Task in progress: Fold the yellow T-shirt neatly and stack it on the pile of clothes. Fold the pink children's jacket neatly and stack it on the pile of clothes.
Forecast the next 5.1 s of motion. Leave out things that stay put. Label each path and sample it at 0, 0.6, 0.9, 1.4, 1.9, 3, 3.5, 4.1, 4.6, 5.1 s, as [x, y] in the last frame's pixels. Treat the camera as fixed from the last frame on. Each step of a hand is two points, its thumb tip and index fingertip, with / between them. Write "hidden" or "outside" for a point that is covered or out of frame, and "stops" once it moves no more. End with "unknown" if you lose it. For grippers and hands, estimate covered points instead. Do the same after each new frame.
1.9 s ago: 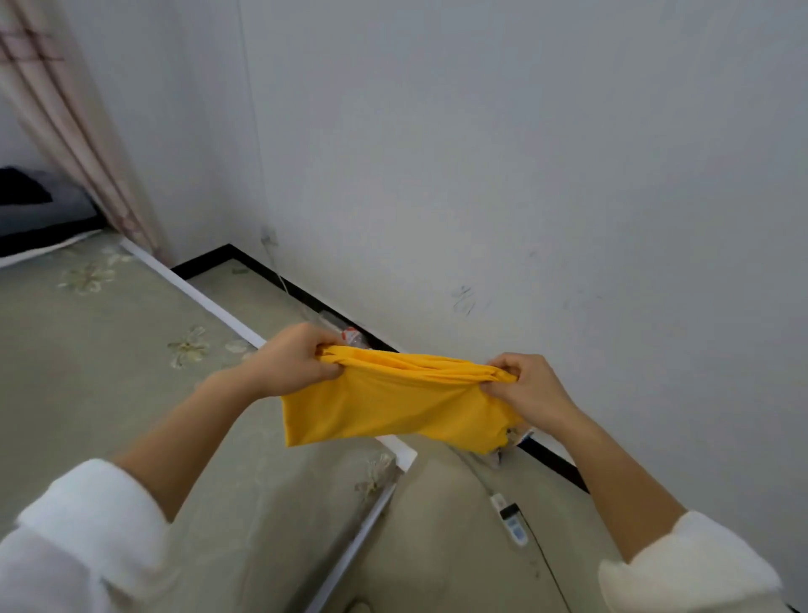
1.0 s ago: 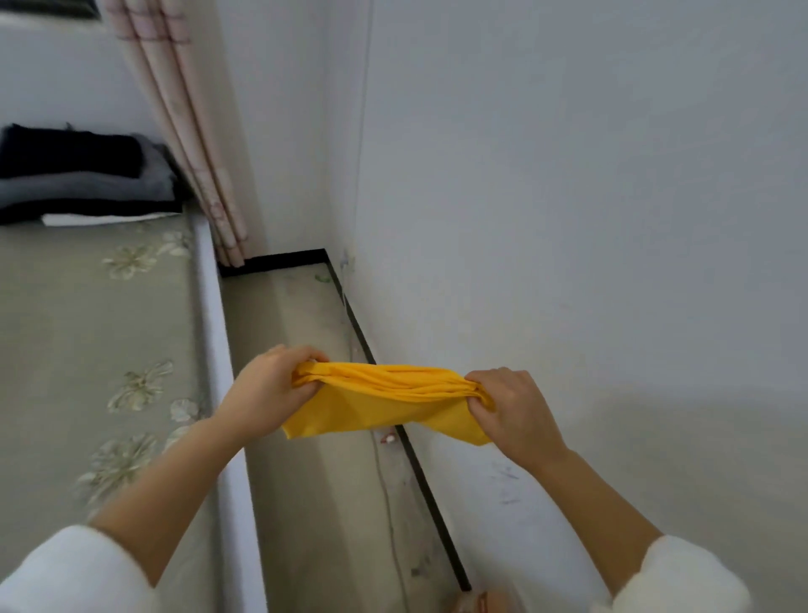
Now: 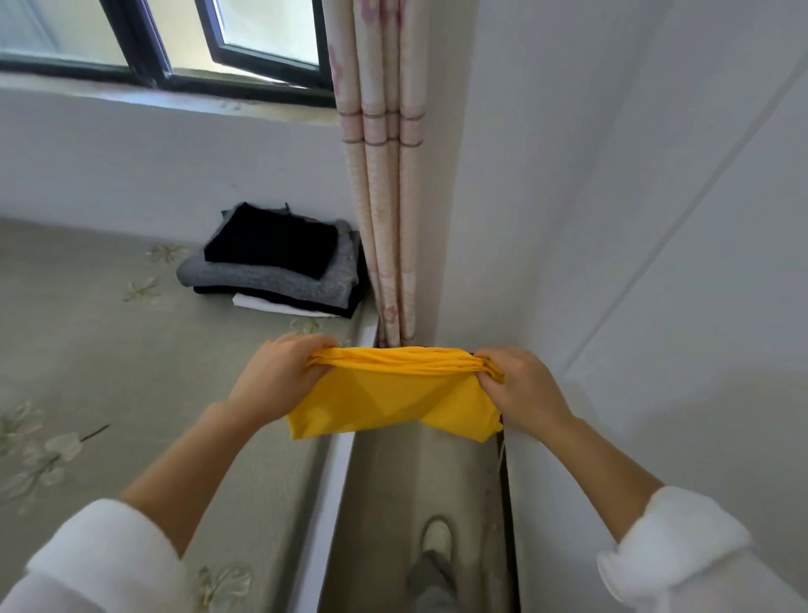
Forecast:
yellow T-shirt: [396, 388] [340, 249] [288, 219] [270, 218] [275, 234] [279, 237] [279, 237] hidden hidden hidden
left hand: [327, 360]/[335, 347] [267, 239]/[282, 230] [221, 199]/[232, 199] [229, 184]/[242, 187] [252, 205]/[249, 198] [277, 259]/[262, 254] [242, 379]/[219, 386] outside unknown
right hand: [479, 367]/[474, 355] [388, 228]/[383, 228] [330, 206]/[328, 206] [309, 198]/[307, 198] [320, 215]/[326, 210] [307, 255]/[306, 246] [276, 338]/[256, 324] outside unknown

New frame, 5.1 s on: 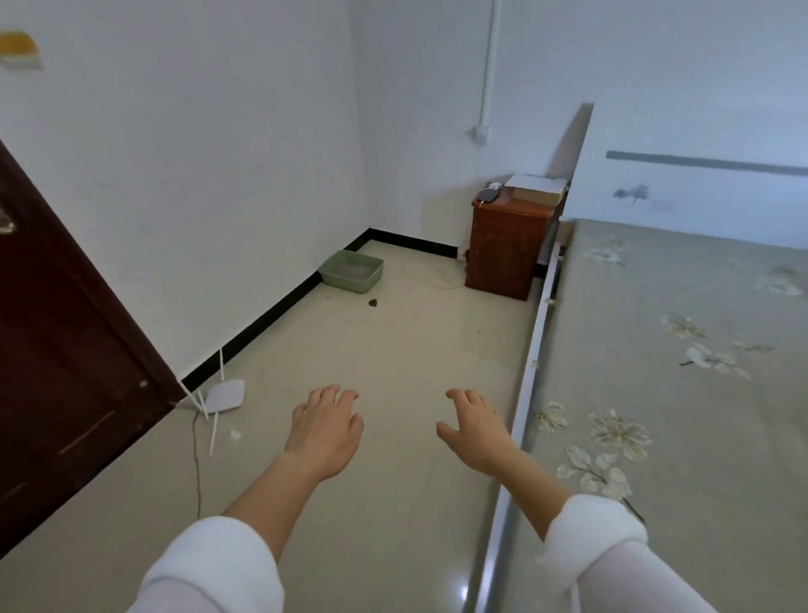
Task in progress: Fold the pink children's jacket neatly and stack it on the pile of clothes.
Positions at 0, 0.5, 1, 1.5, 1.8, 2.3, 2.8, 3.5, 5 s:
pink children's jacket: outside outside outside outside outside outside outside outside [718, 275]
left hand: [356, 408]/[356, 388] [379, 297]/[385, 289] [494, 248]/[500, 244] [544, 207]/[549, 207] [562, 192]/[566, 193] [630, 212]/[634, 216] [684, 246]/[689, 249] [730, 273]/[743, 274] [659, 260]/[660, 268]
right hand: [437, 420]/[448, 391] [432, 331]/[452, 317] [532, 282]/[556, 277] [569, 229]/[589, 227] [583, 214]/[600, 216] [651, 232]/[669, 238] [696, 264]/[712, 272] [778, 288]/[804, 292] [628, 268]/[634, 278]

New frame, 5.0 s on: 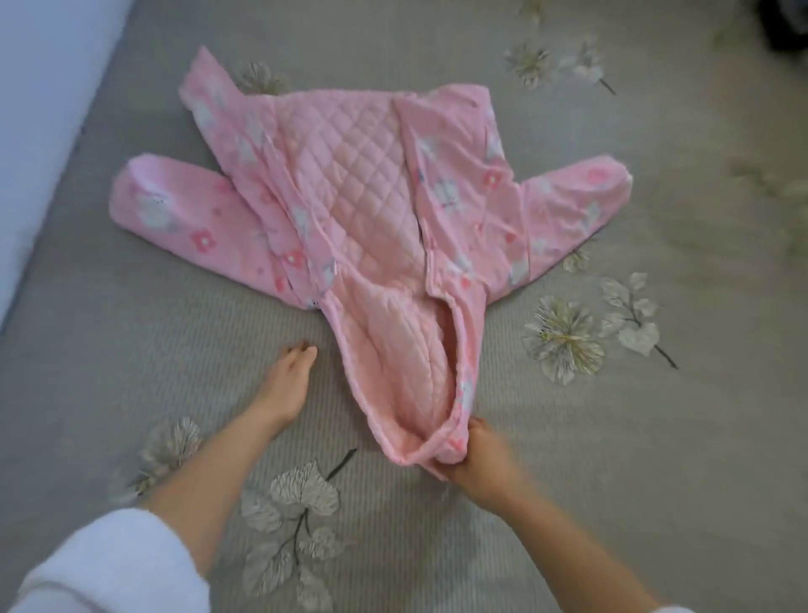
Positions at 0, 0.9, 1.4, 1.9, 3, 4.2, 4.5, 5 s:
pink children's jacket: [372, 227] [413, 378] [393, 379] [412, 367] [419, 387] [386, 342] [386, 341] [397, 347]
left hand: [312, 348]/[309, 340] [404, 555]/[403, 525] [352, 429]/[334, 374] [416, 446]/[393, 397] [304, 610]/[370, 543] [472, 413]/[467, 357] [473, 411]/[467, 358] [465, 410]/[468, 361]
right hand: [426, 456]/[433, 430] [500, 538]/[541, 548] [461, 410]/[466, 405] [454, 412]/[454, 406] outside/[436, 593] [604, 418]/[617, 436] [631, 353]/[635, 345] [474, 341]/[470, 315]

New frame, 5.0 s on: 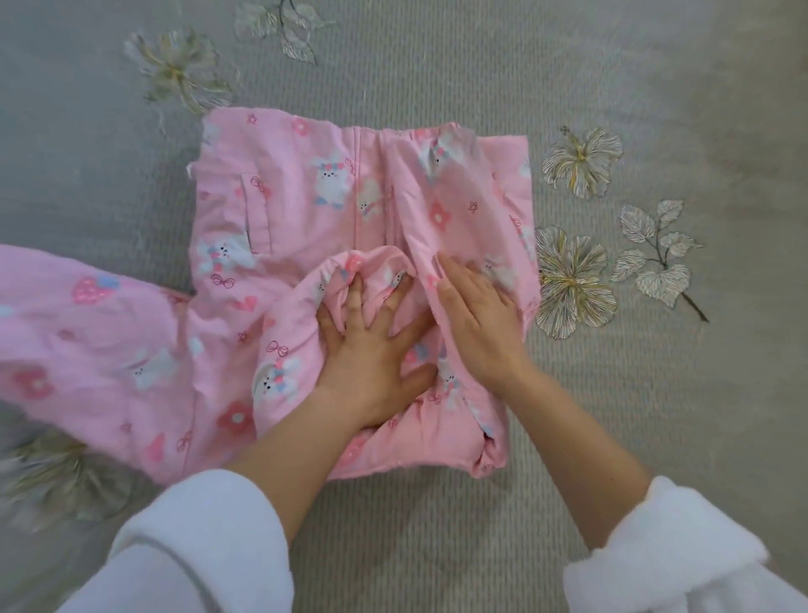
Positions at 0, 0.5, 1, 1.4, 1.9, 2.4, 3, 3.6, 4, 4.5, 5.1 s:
pink children's jacket: [364, 291] [363, 301] [357, 302] [365, 307] [364, 312] [371, 304] [390, 368] [388, 337] [385, 336] [382, 344] [519, 544]
left hand: [429, 366]/[437, 306] [171, 367]/[106, 345] [79, 311]/[85, 320] [347, 317]/[322, 254] [342, 314]/[328, 254] [255, 422]/[303, 352] [248, 372]/[265, 375] [365, 328]/[357, 266] [366, 318]/[358, 261] [268, 328]/[169, 279] [404, 440]/[323, 319]
right hand: [441, 279]/[439, 248] [346, 315]/[422, 263] [351, 316]/[420, 266] [357, 319]/[413, 259] [397, 349]/[418, 276] [473, 439]/[441, 365] [509, 338]/[500, 338] [458, 286]/[470, 233] [454, 289]/[459, 244] [493, 309]/[558, 297] [704, 551]/[727, 583]

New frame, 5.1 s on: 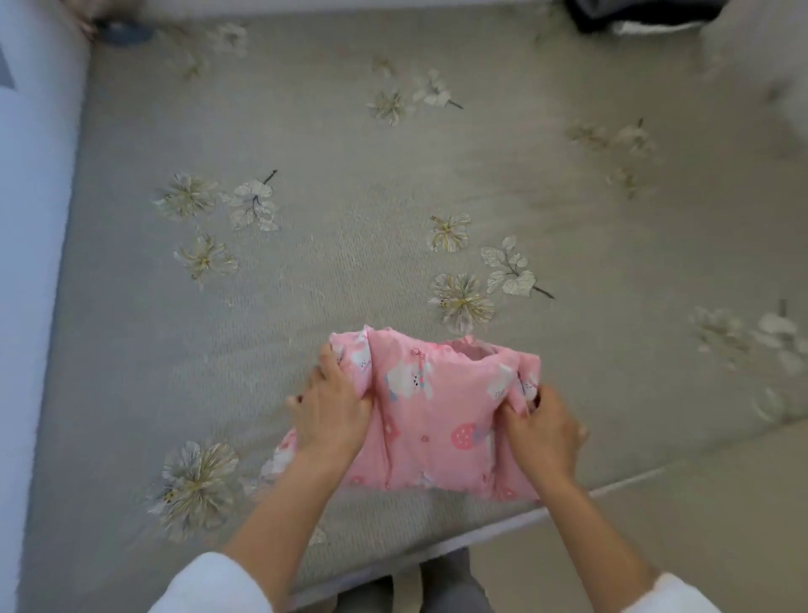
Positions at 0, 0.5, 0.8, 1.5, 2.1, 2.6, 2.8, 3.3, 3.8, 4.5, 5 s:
pink children's jacket: [427, 415] outside outside outside outside outside outside outside outside outside outside
left hand: [367, 387]/[320, 347] [746, 448]/[695, 374] outside outside outside outside outside outside outside outside outside
right hand: [506, 394]/[520, 404] outside outside outside outside outside outside outside outside outside outside

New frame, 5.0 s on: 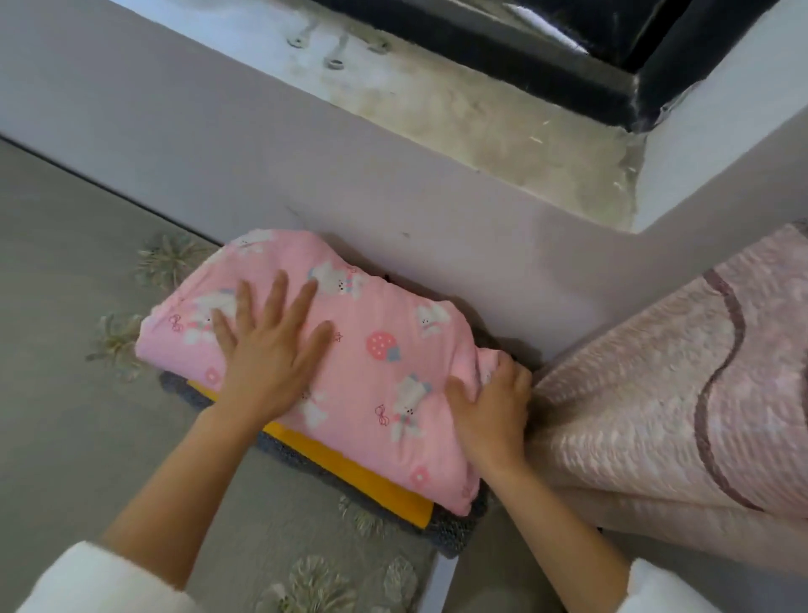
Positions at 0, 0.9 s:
left hand: [328, 324]/[309, 279] [342, 341]/[315, 299]
right hand: [453, 380]/[487, 357] [392, 403]/[382, 354]

